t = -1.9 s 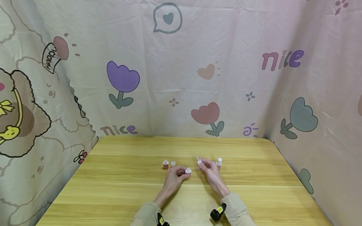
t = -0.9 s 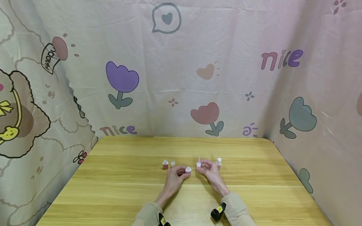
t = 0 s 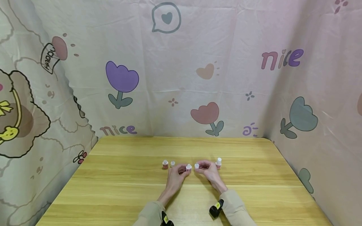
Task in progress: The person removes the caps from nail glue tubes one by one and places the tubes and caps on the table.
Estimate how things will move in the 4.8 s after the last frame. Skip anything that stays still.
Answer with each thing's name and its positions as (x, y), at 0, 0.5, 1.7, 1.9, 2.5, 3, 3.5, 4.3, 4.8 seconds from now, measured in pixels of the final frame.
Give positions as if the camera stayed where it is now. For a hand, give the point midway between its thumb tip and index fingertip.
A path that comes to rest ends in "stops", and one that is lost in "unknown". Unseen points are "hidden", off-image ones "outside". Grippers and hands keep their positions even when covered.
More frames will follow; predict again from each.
left hand: (186, 171) (186, 169) (186, 167) (186, 167) (183, 167) (181, 169) (181, 172) (187, 179) (196, 180)
right hand: (192, 169) (192, 169) (192, 168) (192, 168) (192, 168) (193, 169) (197, 171) (208, 177) (219, 178)

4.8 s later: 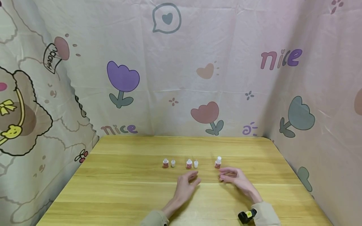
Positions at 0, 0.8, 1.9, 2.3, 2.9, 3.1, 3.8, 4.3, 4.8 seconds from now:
pink nail glue bottle with white cap: (218, 163) (218, 163) (219, 162) (219, 162) (217, 163) (216, 164) (210, 170) (201, 171) (195, 173)
left hand: (196, 178) (209, 168) (217, 165) (217, 166) (216, 167) (215, 169) (210, 174) (200, 176) (194, 178)
right hand: (219, 176) (228, 174) (230, 173) (231, 173) (231, 173) (229, 173) (223, 172) (217, 171) (209, 171)

